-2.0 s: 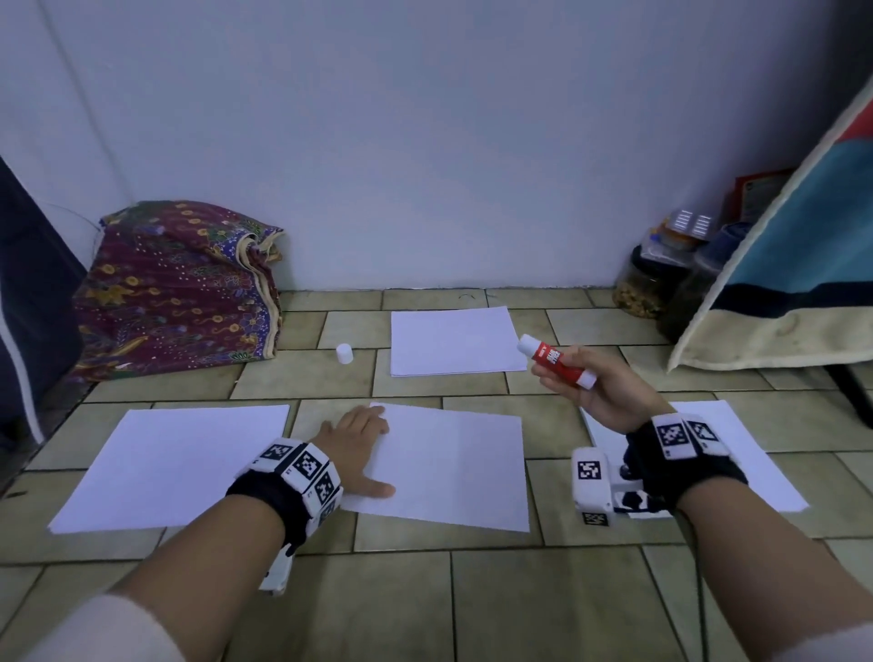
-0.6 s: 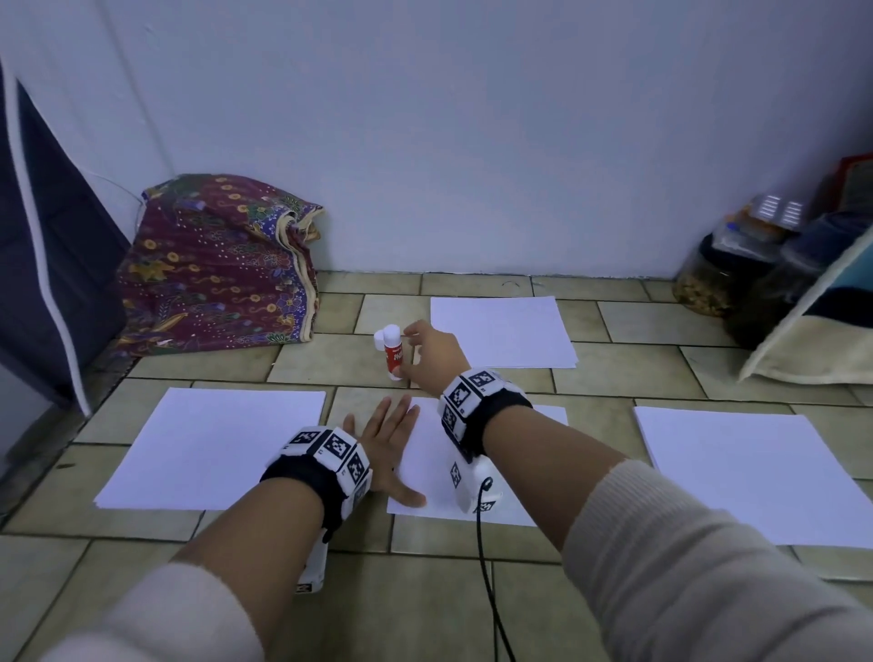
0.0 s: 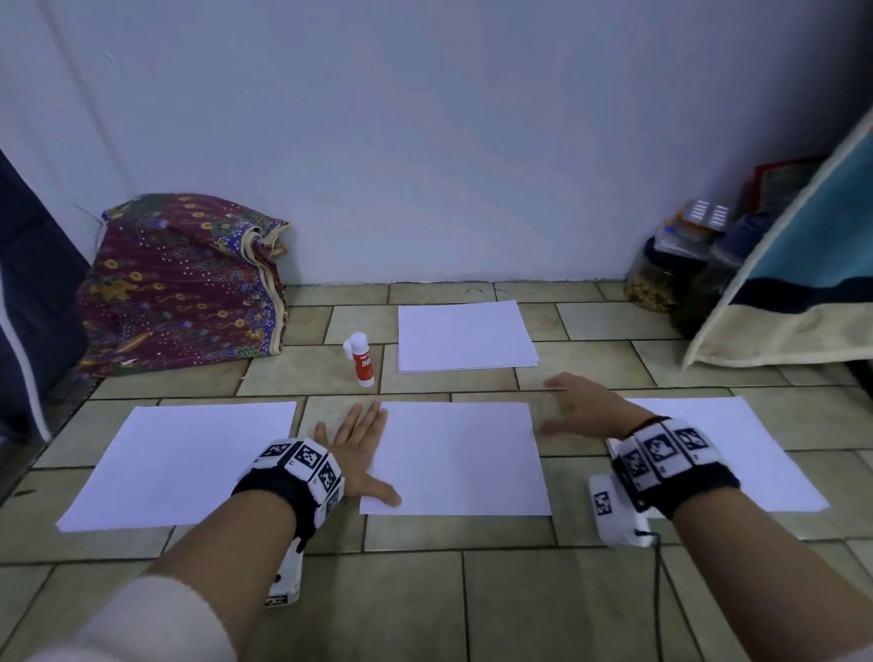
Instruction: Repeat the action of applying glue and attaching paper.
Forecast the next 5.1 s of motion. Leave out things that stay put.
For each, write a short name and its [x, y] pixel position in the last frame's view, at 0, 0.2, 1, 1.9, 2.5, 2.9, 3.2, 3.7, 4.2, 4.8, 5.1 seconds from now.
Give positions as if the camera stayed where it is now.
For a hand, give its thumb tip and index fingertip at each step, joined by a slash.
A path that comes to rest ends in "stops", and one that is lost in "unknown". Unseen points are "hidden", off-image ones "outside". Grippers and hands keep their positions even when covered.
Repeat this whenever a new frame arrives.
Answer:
white paper sheet: [723, 448] [723, 448] [690, 443] [468, 452] stops
right hand: [533, 428]/[544, 379] [623, 492]/[635, 391] [670, 422]/[675, 414] [406, 435]/[427, 425] [405, 437]/[423, 418] [403, 442]/[423, 418] [402, 445]/[421, 423] [399, 448]/[419, 424] [400, 450]/[420, 426] [397, 456]/[415, 429] [394, 462]/[415, 432]

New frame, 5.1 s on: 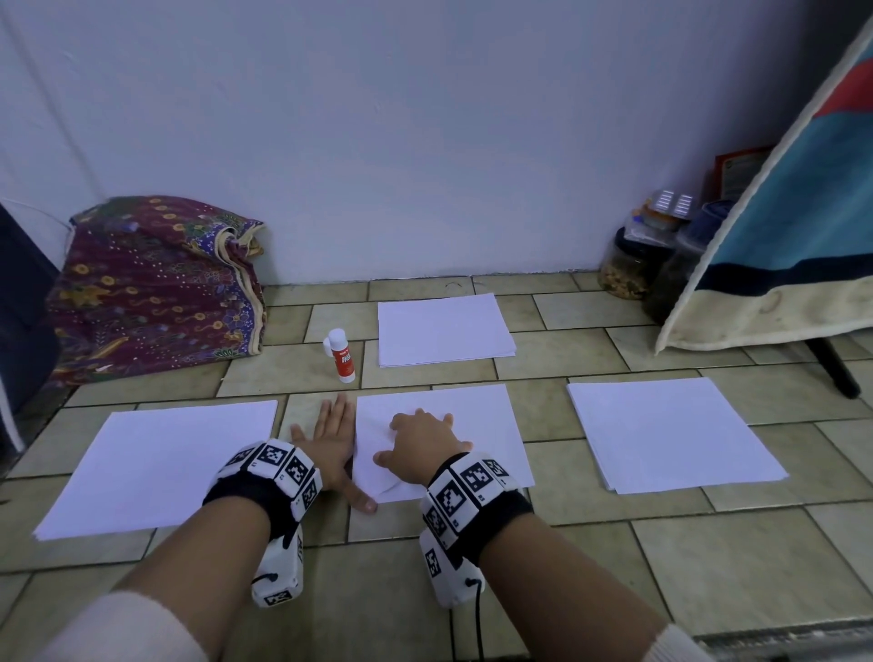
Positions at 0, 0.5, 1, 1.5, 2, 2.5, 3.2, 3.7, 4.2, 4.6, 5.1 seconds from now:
white paper sheet: [441, 440] [440, 441] [440, 440] [438, 441] [439, 443] [466, 476] [465, 469] [471, 465] [449, 448] stops
left hand: [374, 512]/[347, 403] [391, 453]/[348, 396] [375, 490]/[361, 403] [376, 491]/[360, 404] [390, 450]/[359, 407] [411, 465]/[398, 405] [409, 468]/[386, 412] [413, 440]/[383, 429] [408, 488]/[374, 401] stops
right hand: [376, 454]/[396, 425] [395, 470]/[398, 428] [396, 449]/[396, 409] [432, 424]/[448, 401] [477, 436]/[499, 395] [420, 453]/[409, 418] [441, 423]/[448, 387] [444, 433]/[449, 411] [408, 462]/[389, 416] [426, 444]/[416, 403] [487, 442]/[487, 400]

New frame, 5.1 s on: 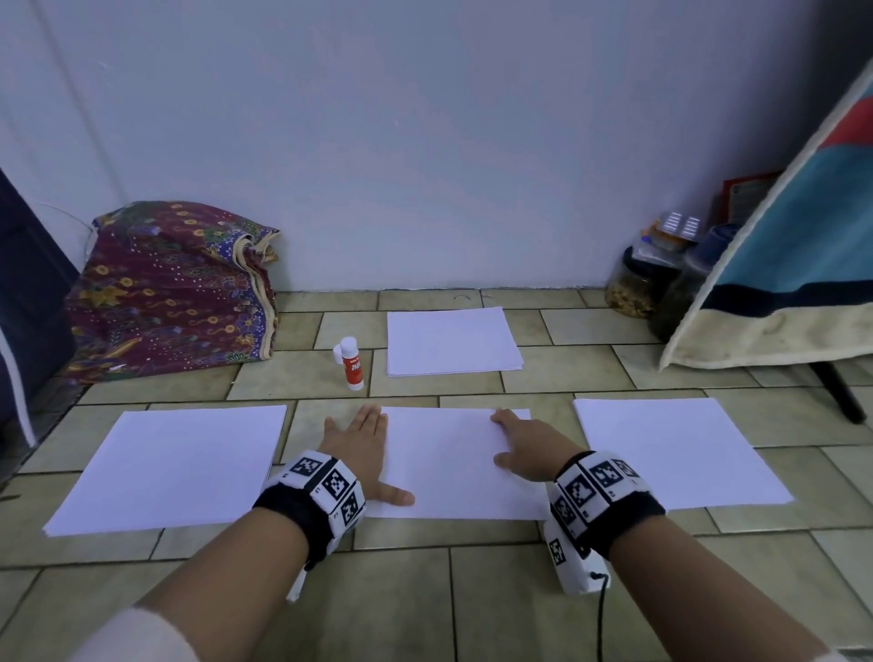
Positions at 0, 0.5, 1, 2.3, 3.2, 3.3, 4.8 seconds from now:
white paper sheet: [452, 461] [449, 465] [454, 477] [466, 468] [454, 446] stops
left hand: [411, 497]/[380, 410] [423, 466]/[422, 436] [410, 486]/[402, 447] [401, 455]/[390, 419] [394, 508]/[390, 406] stops
right hand: [493, 454]/[494, 412] [464, 454]/[449, 416] [424, 495]/[409, 433] [456, 446]/[456, 426] [511, 483]/[506, 390] [513, 480]/[506, 389] [510, 439]/[522, 375]

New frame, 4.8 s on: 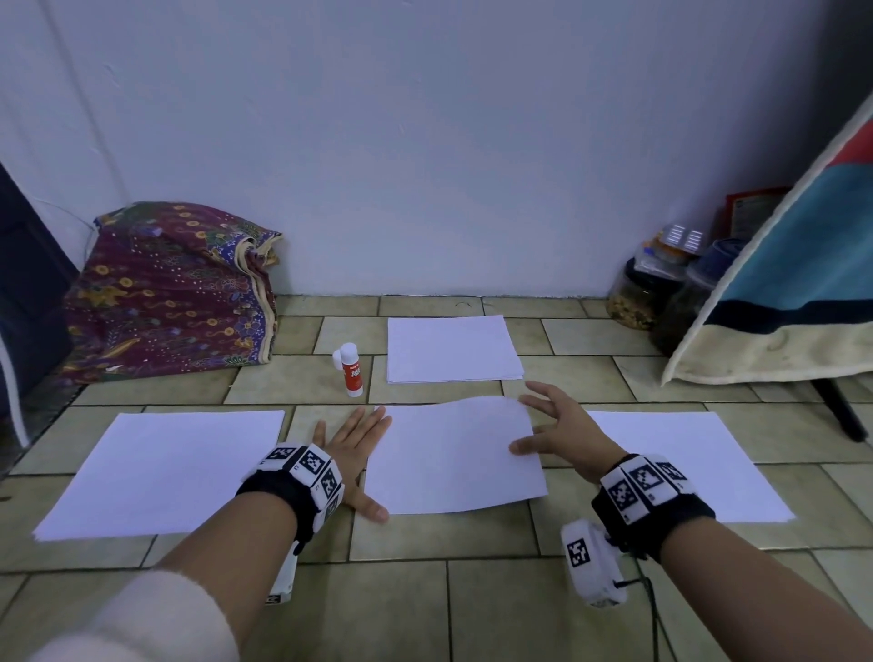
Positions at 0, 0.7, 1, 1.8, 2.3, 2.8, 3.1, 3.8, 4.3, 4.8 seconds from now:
white paper sheet: [453, 455] [473, 408] [488, 347] [450, 343] stops
left hand: [392, 519]/[389, 415] [404, 490]/[375, 407] [404, 502]/[375, 409] [394, 510]/[376, 410] [403, 505]/[376, 411] [400, 520]/[376, 411] [398, 517]/[375, 410] [394, 508]/[374, 409] [390, 502]/[374, 427] [275, 509]/[229, 445]
right hand: [510, 451]/[523, 385] [534, 410]/[526, 385] [537, 357]/[533, 332] [508, 335]/[488, 330] [512, 340]/[492, 334] [506, 346]/[499, 337] [504, 341]/[505, 329] [507, 535]/[519, 419] [507, 544]/[518, 424] [508, 542]/[518, 423]

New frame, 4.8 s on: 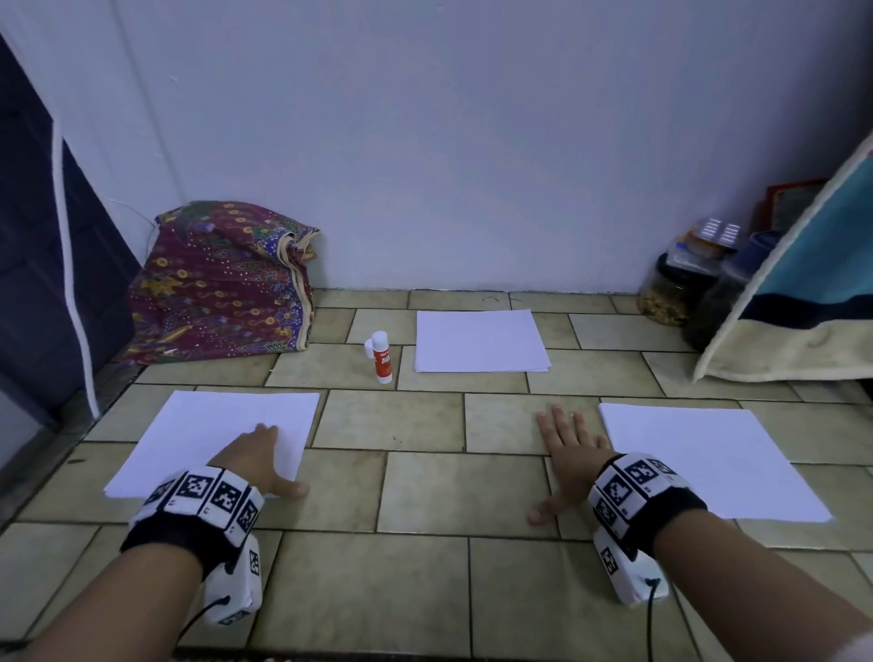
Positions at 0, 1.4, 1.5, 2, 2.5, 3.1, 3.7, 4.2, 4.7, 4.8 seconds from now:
red and white glue stick: [382, 358] [382, 358] [382, 358] [382, 358] [382, 357] [448, 371] [503, 387] [486, 386] [492, 409] [497, 418]
white paper sheet: [218, 442] [412, 465] [423, 469] stops
left hand: [310, 483]/[269, 423] [501, 497]/[460, 463] [481, 495]/[470, 450] [445, 505]/[417, 425] [439, 458]/[416, 434] [445, 506]/[421, 427] [456, 506]/[449, 426] [458, 502]/[470, 419] stops
right hand: [529, 526]/[543, 414] [530, 522]/[541, 411] [535, 523]/[541, 412] [489, 388]/[473, 375] [374, 372]/[387, 354] [442, 375]/[448, 361] [494, 393]/[499, 377] [484, 392]/[481, 376] [488, 415]/[485, 398] [493, 426]/[489, 410]

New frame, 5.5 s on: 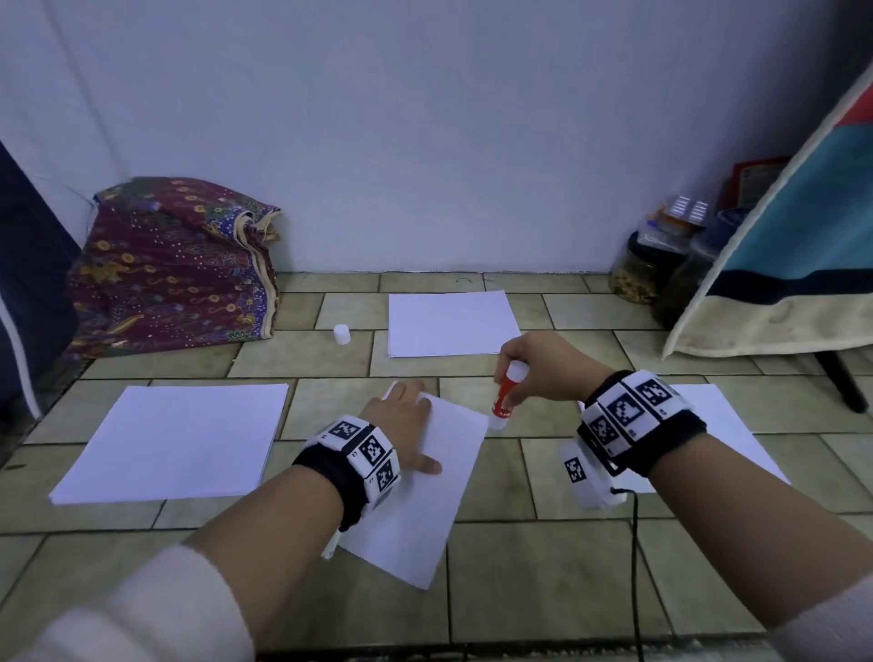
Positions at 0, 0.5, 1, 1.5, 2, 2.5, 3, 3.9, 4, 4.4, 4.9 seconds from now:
red and white glue stick: [507, 394] [470, 377] [436, 368] [449, 404] [491, 465] [520, 392] [484, 372] [456, 372] [460, 378] [492, 415] [492, 412]
white paper sheet: [406, 478] [425, 465] [424, 466] [424, 466] [424, 466] [421, 469] [408, 457] stops
left hand: [439, 465]/[427, 405] [440, 444]/[420, 402] [432, 478]/[418, 393] [429, 482]/[419, 395] [428, 482]/[429, 398] [439, 474]/[444, 412] [441, 440]/[427, 401] stops
right hand: [501, 406]/[499, 384] [471, 387]/[468, 374] [436, 372]/[435, 364] [449, 412]/[447, 400] [494, 480]/[489, 469] [517, 403]/[516, 379] [474, 369]/[481, 359] [449, 375]/[450, 364] [454, 382]/[454, 370] [484, 427]/[482, 411] [483, 424]/[479, 409]

